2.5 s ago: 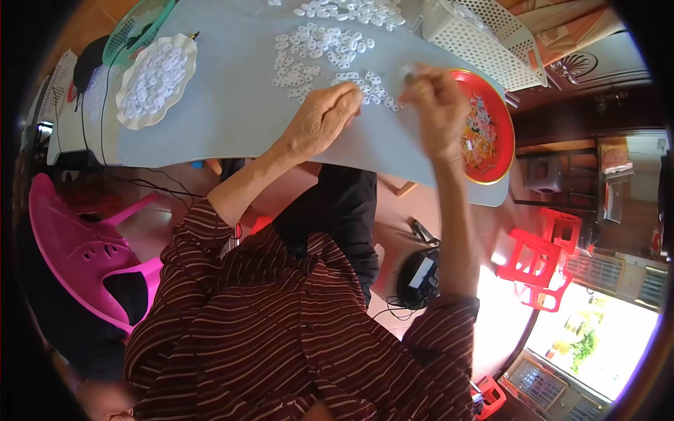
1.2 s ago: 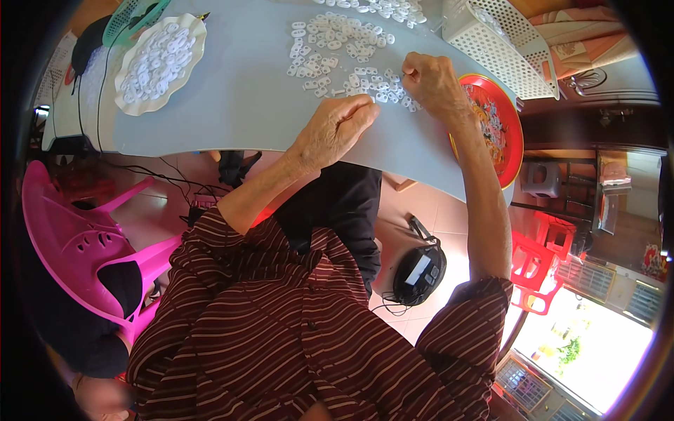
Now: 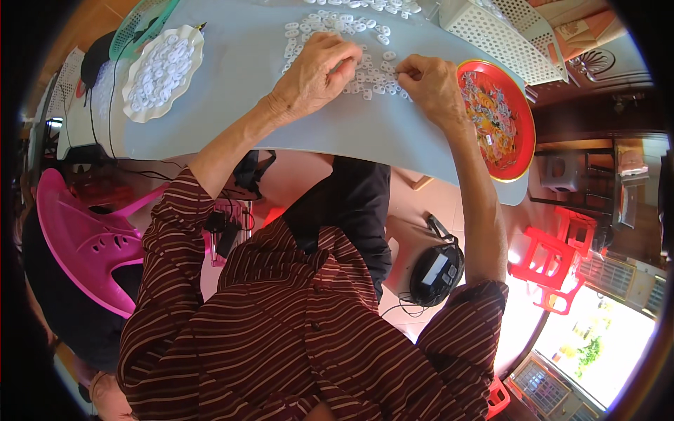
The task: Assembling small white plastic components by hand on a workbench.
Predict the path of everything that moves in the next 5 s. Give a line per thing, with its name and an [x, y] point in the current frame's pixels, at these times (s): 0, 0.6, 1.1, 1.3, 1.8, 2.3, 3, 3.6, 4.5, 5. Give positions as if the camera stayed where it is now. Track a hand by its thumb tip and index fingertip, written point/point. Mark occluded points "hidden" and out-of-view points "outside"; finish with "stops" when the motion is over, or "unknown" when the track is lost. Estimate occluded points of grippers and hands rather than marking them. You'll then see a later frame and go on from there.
white oval plastic piece: [389, 56] [395, 64] [402, 61] [404, 48] [389, 53] stops
flat white two-hole plastic plate: hidden hidden hidden hidden hidden [395, 83] [381, 77] stops
left hand: [348, 63]/[355, 57] [384, 67]/[389, 59] [395, 67]/[391, 63] [399, 55]/[397, 55] [383, 42]/[377, 45] [390, 74]/[381, 69] [373, 77]/[376, 75] [372, 79]/[377, 73] [379, 80]/[373, 80] [375, 76]/[368, 83]
right hand: [406, 73]/[403, 69] [405, 63]/[401, 57] [410, 65]/[407, 61] [409, 55]/[404, 55] [399, 73]/[396, 66] [402, 102]/[401, 100] [388, 83]/[385, 75] [382, 83]/[381, 79] [389, 79]/[382, 76] [381, 80]/[374, 81]

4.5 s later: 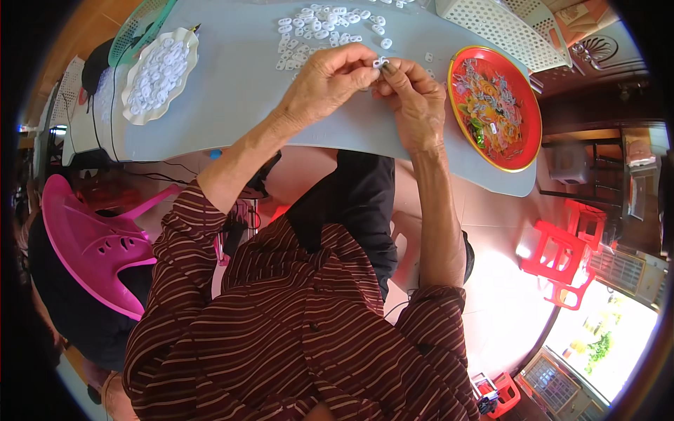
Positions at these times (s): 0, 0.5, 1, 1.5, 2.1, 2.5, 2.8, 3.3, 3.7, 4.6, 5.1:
white oval plastic piece: [386, 43] [386, 43] [386, 43] [386, 43] [386, 43] [386, 43] [386, 43] hidden hidden [381, 27] [378, 72]
flat white two-hole plastic plate: [379, 63] [376, 63] [369, 81] [366, 81] [372, 81] [372, 78] [374, 78] [376, 79] [375, 76] [375, 76] [388, 74]
left hand: [376, 70]/[371, 71] [371, 66]/[365, 74] [360, 76]/[358, 91] [358, 80]/[351, 88] [367, 81]/[360, 86] [363, 78]/[359, 85] [369, 76]/[362, 85] [388, 37]/[379, 37] [378, 43]/[372, 34] [368, 30]/[377, 25] [369, 74]/[372, 80]
right hand: [387, 69]/[379, 66] [378, 70]/[371, 72] [380, 72]/[382, 63] [375, 75]/[378, 62] [379, 69]/[375, 85] [386, 68]/[376, 79] [382, 71]/[376, 80] [383, 75]/[382, 82] [382, 73]/[380, 80] [381, 73]/[379, 78] [401, 69]/[395, 73]

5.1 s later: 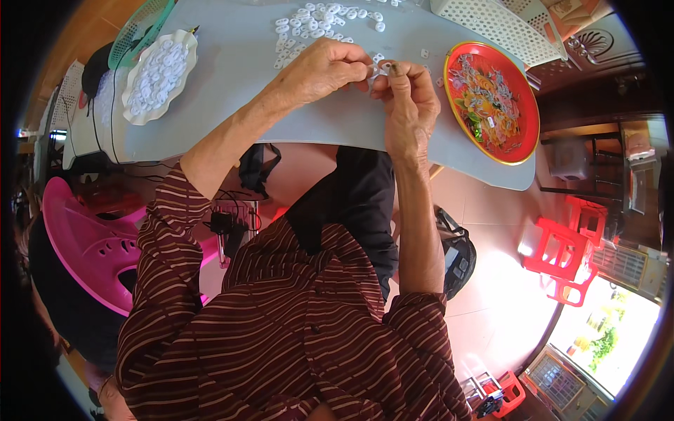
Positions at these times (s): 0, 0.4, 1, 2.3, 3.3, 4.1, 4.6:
white oval plastic piece: [374, 69] [369, 64] [372, 63] [369, 67] [364, 81] hidden hidden
flat white two-hole plastic plate: [383, 71] [369, 72] [367, 71] [366, 75] [365, 84] hidden hidden
left hand: [365, 71]/[368, 78] [364, 50]/[371, 59] [369, 52]/[367, 67] [361, 61]/[358, 66] [354, 74]/[347, 81] [348, 76]/[350, 104] [353, 81]/[351, 108]
right hand: [397, 65]/[391, 69] [377, 71]/[381, 68] [375, 74]/[386, 66] [360, 78]/[370, 61] [355, 87]/[366, 83] outside [401, 27]/[398, 24]

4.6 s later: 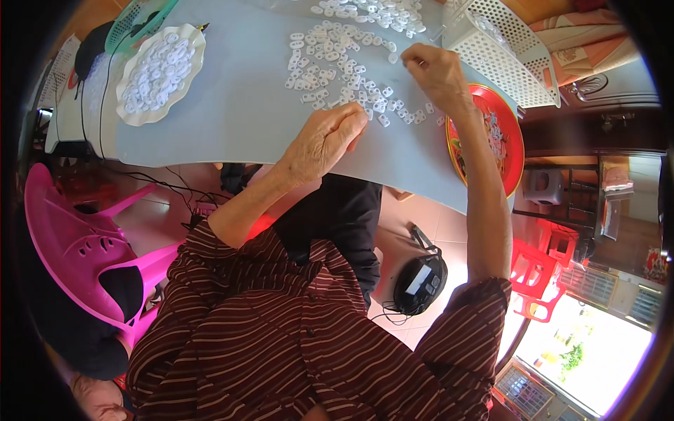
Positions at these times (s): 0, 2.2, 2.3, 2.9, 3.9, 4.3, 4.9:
flat white two-hole plastic plate: hidden [398, 102] [397, 103] [394, 104] [407, 112] [397, 113] [393, 115]
left hand: [364, 115]/[356, 137] [384, 96]/[382, 95] [383, 97]/[382, 97] [394, 100]/[395, 102] [383, 135]/[380, 139] [390, 109]/[390, 120] [390, 116]/[388, 120]
right hand: [411, 58]/[408, 54] [408, 110]/[408, 99] [406, 110]/[406, 100] [399, 106]/[395, 104] [413, 115]/[413, 106] [403, 117]/[401, 113] [401, 119]/[398, 112]

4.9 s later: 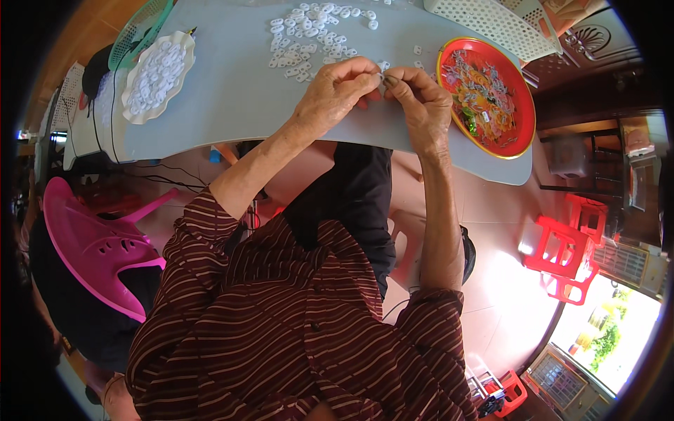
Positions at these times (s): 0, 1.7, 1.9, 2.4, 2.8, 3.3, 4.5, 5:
white oval plastic piece: [373, 24] [373, 24] [373, 24] [373, 24] [373, 24] [373, 24] [373, 24] [378, 38]
left hand: [377, 79]/[378, 85] [369, 84]/[373, 91] [369, 85]/[373, 93] [369, 89]/[373, 96] [372, 87]/[374, 93] [371, 84]/[375, 89] [372, 80]/[373, 85] [375, 32]/[368, 24]

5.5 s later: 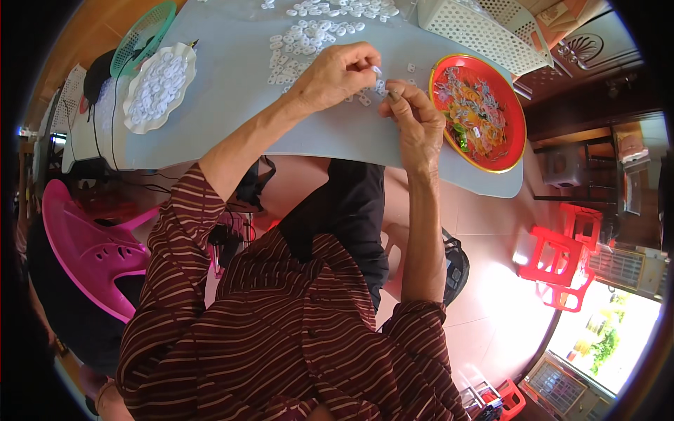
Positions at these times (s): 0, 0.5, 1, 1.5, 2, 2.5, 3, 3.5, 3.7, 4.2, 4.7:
flat white two-hole plastic plate: [388, 93] [386, 90] [377, 93] [378, 94] [381, 92] [379, 92] [371, 101] [366, 106] [371, 103] hidden hidden
white oval plastic piece: [376, 71] [380, 85] [381, 83] [382, 86] [386, 84] [381, 86] [373, 99] [365, 104] [370, 102] hidden hidden
left hand: [371, 77]/[372, 68] [373, 90]/[372, 93] [375, 74]/[376, 88] [376, 82]/[370, 95] [378, 80]/[372, 92] [371, 82]/[364, 86] [364, 93]/[353, 94] [362, 109]/[354, 103] [366, 109]/[358, 103] [353, 85]/[353, 88] [308, 35]/[305, 27]
right hand: [389, 95]/[386, 88] [393, 91]/[389, 84] [382, 97]/[391, 79] [383, 98]/[389, 80] [388, 94]/[393, 83] [378, 98]/[384, 80] [362, 109]/[371, 95] [365, 114]/[371, 107] [368, 111]/[371, 102] [460, 33]/[454, 31] [415, 12]/[415, 13]

